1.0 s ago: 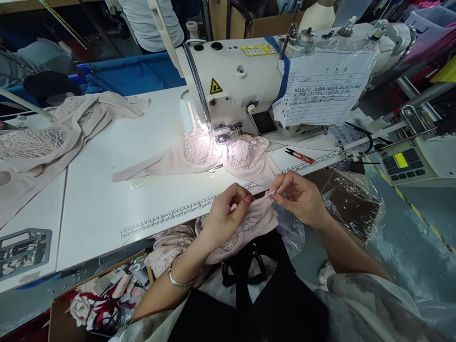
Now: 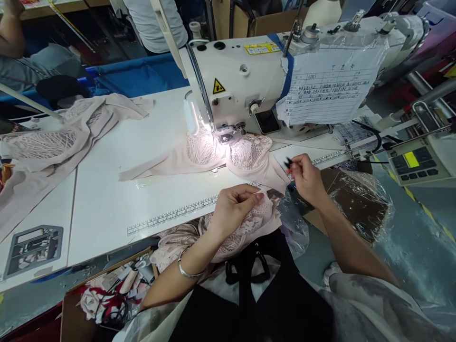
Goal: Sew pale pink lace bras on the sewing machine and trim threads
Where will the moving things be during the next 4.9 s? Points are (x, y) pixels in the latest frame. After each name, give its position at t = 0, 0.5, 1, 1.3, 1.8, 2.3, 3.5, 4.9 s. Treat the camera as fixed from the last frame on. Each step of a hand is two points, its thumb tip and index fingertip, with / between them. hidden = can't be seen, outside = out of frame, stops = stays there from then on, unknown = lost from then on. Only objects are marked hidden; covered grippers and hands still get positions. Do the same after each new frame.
pale pink lace bra: (248, 228) (247, 227) (248, 229) (250, 229) (236, 238) (234, 238) (236, 221) (197, 266)
orange thread snips: (292, 166) (274, 193) (275, 194) (282, 189) (343, 212) (362, 207) (320, 182) (244, 207)
left hand: (269, 195)/(265, 197) (270, 197)/(267, 199) (269, 198)/(266, 202) (271, 197)/(260, 198) (239, 215)/(240, 216) (243, 216)/(237, 216) (224, 203)/(222, 199) (196, 249)/(194, 259)
right hand: (289, 162)/(287, 166) (268, 194)/(272, 195) (266, 191)/(274, 196) (264, 196)/(269, 194) (301, 201)/(302, 203) (317, 191)/(319, 194) (295, 181)/(298, 187) (240, 214)/(245, 216)

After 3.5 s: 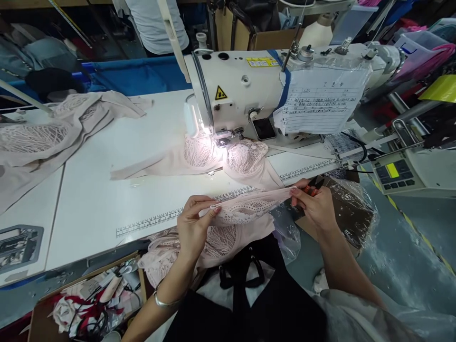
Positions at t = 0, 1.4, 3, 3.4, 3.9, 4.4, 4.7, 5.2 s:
pale pink lace bra: (232, 223) (190, 268) (189, 230) stops
orange thread snips: (312, 188) (240, 209) (240, 158) (238, 159) (238, 151) (239, 151) (238, 157) (236, 158)
left hand: (219, 205)/(218, 201) (188, 252)/(185, 262) (206, 156)/(214, 157) (205, 153)/(213, 155) (222, 165)/(217, 159) (220, 166)/(221, 153) (215, 165)/(221, 154) (210, 158)/(217, 151)
right hand: (289, 186)/(292, 192) (235, 217)/(239, 219) (239, 152)/(224, 151) (240, 154)/(223, 154) (232, 151)/(237, 153) (235, 151)/(234, 151) (242, 152)/(223, 152) (239, 154)/(221, 152)

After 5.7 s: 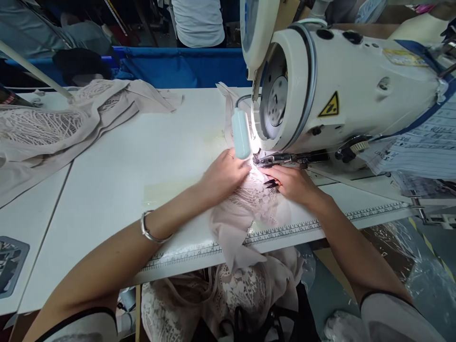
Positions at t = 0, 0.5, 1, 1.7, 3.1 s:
pale pink lace bra: (251, 185) (251, 175) (246, 175) (234, 160) (228, 161)
orange thread snips: (274, 183) (279, 185) (277, 189) (278, 191) (283, 195)
left hand: (243, 171)/(251, 173) (255, 187)/(260, 186) (255, 179)/(250, 184) (244, 177)/(252, 179) (255, 191)/(261, 191)
right hand: (277, 177)/(257, 171) (279, 177)/(265, 180) (278, 175)/(258, 178) (276, 176)/(258, 177) (265, 187)/(265, 191)

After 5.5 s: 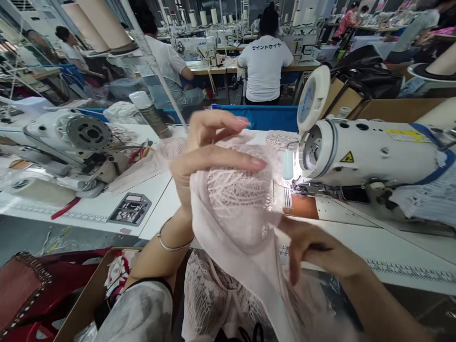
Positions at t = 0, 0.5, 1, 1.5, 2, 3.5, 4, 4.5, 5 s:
pale pink lace bra: (239, 204) (279, 236) (273, 234) (276, 237) (267, 235) (266, 245) (284, 236) (304, 231) (303, 229)
orange thread snips: hidden (292, 235) (291, 224) (285, 232) (270, 233) (282, 248) (297, 235) (304, 203) (305, 203)
left hand: (254, 165)/(249, 159) (268, 245)/(264, 253) (273, 236)/(269, 248) (275, 236)/(257, 250) (271, 240)/(265, 255) (262, 207)/(254, 210) (272, 214)/(278, 214) (293, 208)/(299, 212) (294, 218)/(291, 197)
right hand: (288, 248)/(292, 278) (281, 226)/(278, 237) (278, 215)/(283, 231) (271, 224)/(282, 241) (267, 226)/(268, 232) (269, 249)/(287, 261) (294, 239)/(300, 248) (301, 203)/(300, 199) (300, 200)/(299, 202)

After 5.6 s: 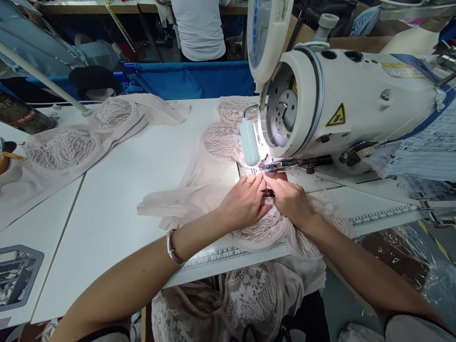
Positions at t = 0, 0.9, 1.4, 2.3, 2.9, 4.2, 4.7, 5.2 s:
pale pink lace bra: (279, 220) (282, 222) (279, 213) (274, 210) (270, 202) (274, 196) (273, 191) (273, 189)
orange thread snips: (269, 192) (271, 188) (269, 187) (286, 199) (277, 192) (290, 194) (286, 190) (289, 192)
left hand: (272, 205)/(265, 180) (269, 202)/(263, 181) (254, 192)/(261, 194) (264, 198)/(261, 198) (265, 199)/(262, 190) (268, 201)/(264, 186) (266, 198)/(263, 183) (266, 196)/(261, 184)
right hand: (271, 184)/(262, 178) (273, 185)/(266, 178) (274, 180)/(262, 179) (283, 195)/(274, 187) (283, 191)/(263, 175) (292, 191)/(276, 182) (286, 183)/(266, 176) (288, 179)/(268, 181)

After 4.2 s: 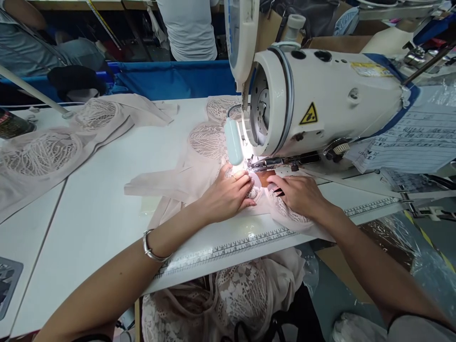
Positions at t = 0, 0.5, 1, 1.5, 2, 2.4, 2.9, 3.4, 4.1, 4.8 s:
pale pink lace bra: (211, 134) (211, 134) (211, 134) (211, 134) (178, 123) (122, 126) (111, 122) (180, 275) outside outside
pale pink lace bra: (262, 195) (262, 190) (261, 188) (258, 184) stops
orange thread snips: (279, 192) (275, 188) (278, 190) (278, 180) (243, 175) (200, 169) (203, 156) (232, 203) (303, 321) (307, 256)
left hand: (257, 199)/(253, 185) (254, 197)/(252, 182) (255, 195)/(251, 183) (242, 175)/(243, 175) (148, 88)/(167, 101) (2, 72)/(102, 60) outside/(92, 51) (193, 282)/(202, 251) (239, 322)/(225, 334) (213, 299)/(197, 296)
right hand: (281, 189)/(266, 181) (275, 181)/(255, 175) (277, 177)/(258, 179) (272, 175)/(266, 170) (245, 226)/(240, 233) (200, 150)/(196, 161) (203, 135)/(203, 147) (227, 202)/(220, 220) (276, 335)/outside (309, 281)/(308, 265)

